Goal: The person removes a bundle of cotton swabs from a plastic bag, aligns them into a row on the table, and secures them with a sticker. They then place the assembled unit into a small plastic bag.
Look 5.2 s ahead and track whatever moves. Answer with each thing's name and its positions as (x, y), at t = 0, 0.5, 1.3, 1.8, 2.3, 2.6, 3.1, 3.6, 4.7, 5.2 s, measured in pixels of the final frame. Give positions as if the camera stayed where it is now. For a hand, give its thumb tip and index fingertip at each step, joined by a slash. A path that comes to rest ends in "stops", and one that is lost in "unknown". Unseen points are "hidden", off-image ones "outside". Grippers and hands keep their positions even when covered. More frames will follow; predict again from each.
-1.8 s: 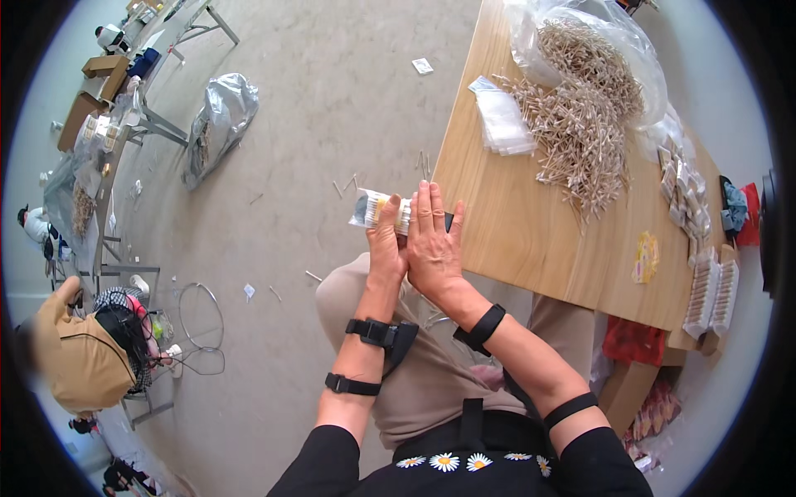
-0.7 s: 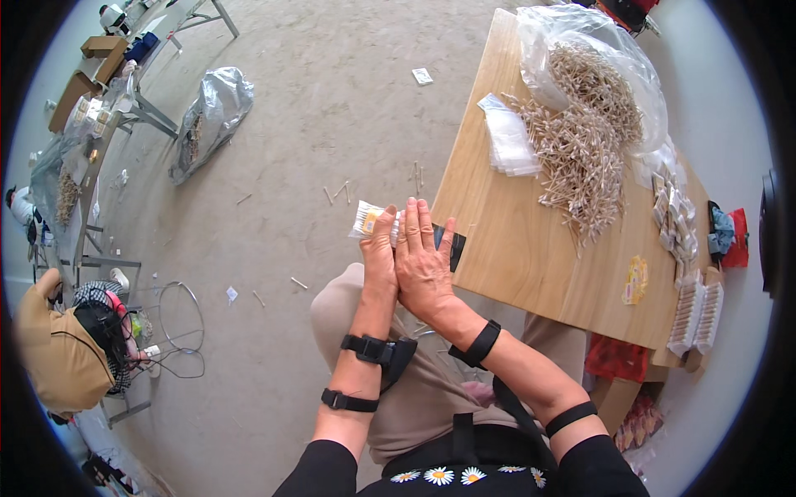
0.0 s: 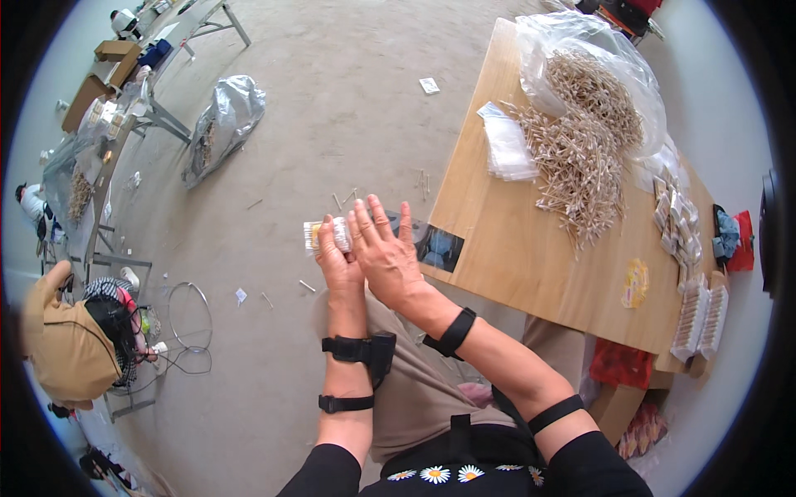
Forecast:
small clear bag filled with cotton swabs: (331, 236) (376, 272) (481, 324) (521, 333) (537, 323) (567, 344) (571, 369) (575, 379) (572, 366) (579, 340)
left hand: (325, 220)/(331, 221) (365, 252)/(377, 258) (483, 295)/(477, 307) (526, 307)/(518, 306) (526, 316)/(534, 296) (551, 344)/(558, 287) (561, 360)/(581, 339) (567, 367)/(583, 347) (569, 361)/(586, 339) (576, 347)/(585, 310)
right hand: (368, 252)/(358, 212) (412, 276)/(417, 270) (529, 335)/(526, 338) (551, 352)/(547, 355) (558, 346)/(558, 348) (580, 355)/(583, 353) (588, 366)/(593, 361) (592, 373)/(596, 373) (551, 384)/(558, 369) (557, 361)/(561, 343)

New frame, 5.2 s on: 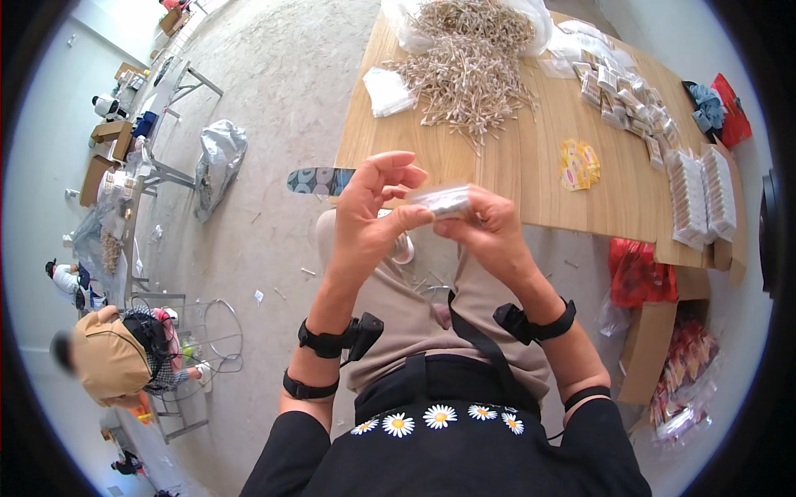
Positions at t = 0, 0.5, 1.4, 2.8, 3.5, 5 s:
left hand: (429, 208)/(417, 169) (434, 239)/(439, 216) (348, 236)/(345, 234) (438, 226)/(449, 208) (435, 239)/(434, 233) (388, 177)/(385, 171)
right hand: (434, 235)/(433, 217) (438, 202)/(436, 183) (433, 169)/(432, 169) (435, 188)/(427, 195) (491, 168)/(500, 172) unknown

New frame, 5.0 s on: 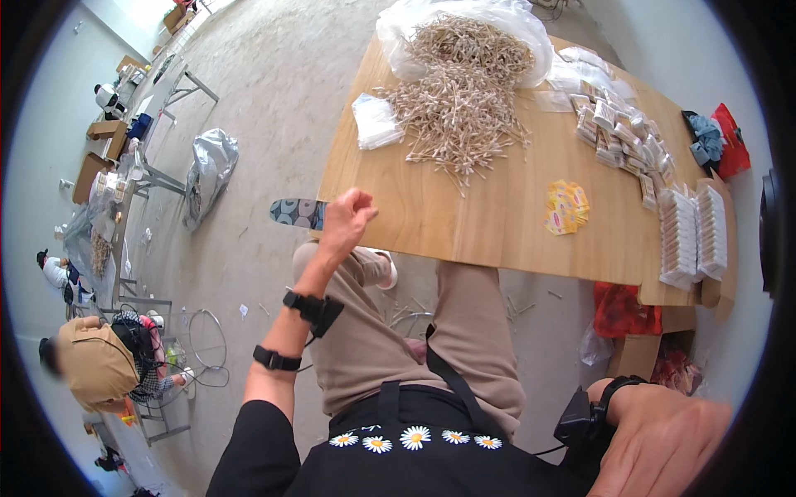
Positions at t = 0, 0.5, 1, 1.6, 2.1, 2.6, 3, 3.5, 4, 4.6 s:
empty small clear zip bag: hidden (379, 117) (378, 119) (375, 122) (362, 157) (351, 201) (342, 219) (323, 226) (346, 260) (353, 268)
left hand: (373, 211)/(370, 204) (373, 143)/(372, 130) (369, 137)/(373, 127) (351, 118)/(353, 116) (334, 158)/(334, 158) (321, 203)/(322, 202) (316, 220)/(316, 219) (296, 230)/(295, 230) (331, 254)/(325, 246) (361, 287)/(364, 267)

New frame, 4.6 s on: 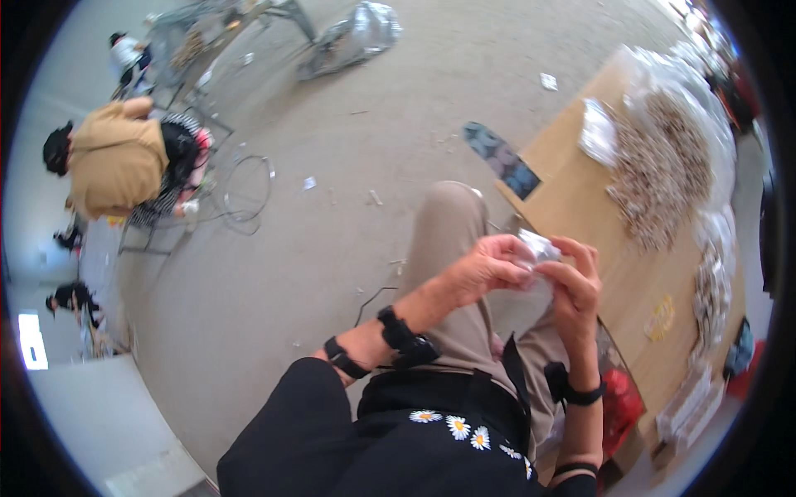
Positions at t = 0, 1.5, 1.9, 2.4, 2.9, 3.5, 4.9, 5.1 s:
empty small clear zip bag: (535, 252) (518, 239) (517, 226) (429, 141) (437, 121) (457, 127) (480, 145) (480, 145)
left hand: (523, 272)/(530, 254) (522, 243)/(521, 244) (516, 225)/(522, 226) (444, 140)/(440, 142) (446, 119)/(438, 119) (470, 136)/(460, 128) (572, 265)/(576, 253) (593, 476)/(626, 471)
right hand: (550, 278)/(542, 266) (539, 260)/(538, 251) (532, 247)/(530, 241) (545, 237)/(553, 243) (545, 248)/(555, 255) (544, 248)/(554, 255) (596, 246)/(601, 237) (591, 250)/(596, 238)

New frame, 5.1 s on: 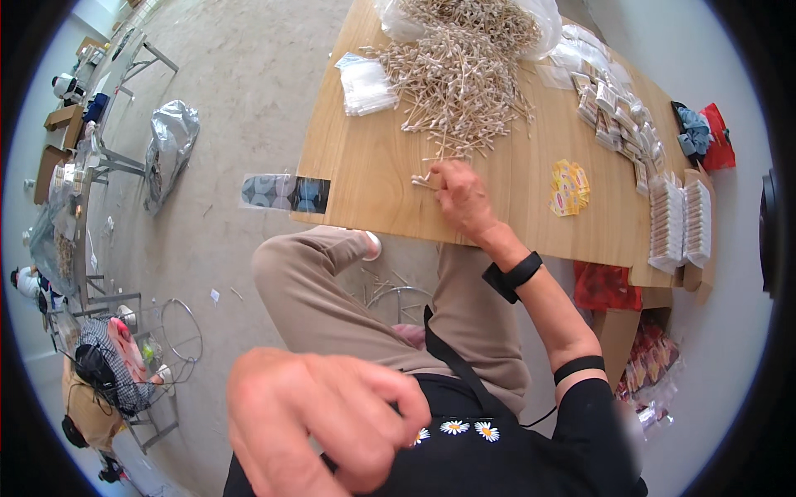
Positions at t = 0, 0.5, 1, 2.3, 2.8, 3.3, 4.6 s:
small bunch of wooden cotton swabs: (425, 183) (422, 190) (421, 187) (401, 206) (402, 206) (402, 206) (407, 202)
left hand: outside outside (426, 249)/(428, 199) (411, 252)/(413, 198) (411, 251)/(413, 198) (411, 251)/(412, 199) (422, 249)/(423, 184)
right hand: (441, 189)/(436, 175) (433, 190)/(433, 189) (438, 192)/(437, 189) (441, 194)/(440, 194) (442, 189)/(438, 185) (440, 187)/(442, 186) (455, 182)/(457, 179)

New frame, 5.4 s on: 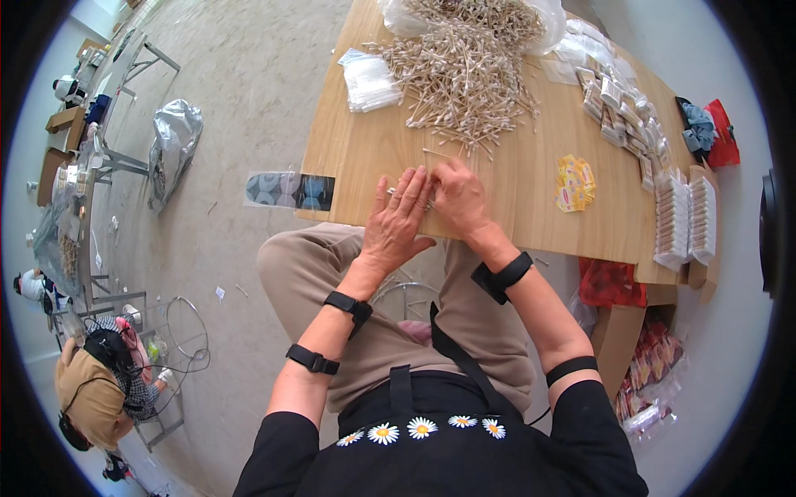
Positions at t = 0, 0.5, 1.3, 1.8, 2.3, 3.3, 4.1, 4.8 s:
right hand: (440, 178)/(440, 178) (456, 162)/(463, 161) (440, 176)/(438, 173) (446, 169)/(445, 163) (439, 174)/(442, 170) (463, 164)/(461, 158) (443, 175)/(440, 173) (433, 156)/(435, 155)

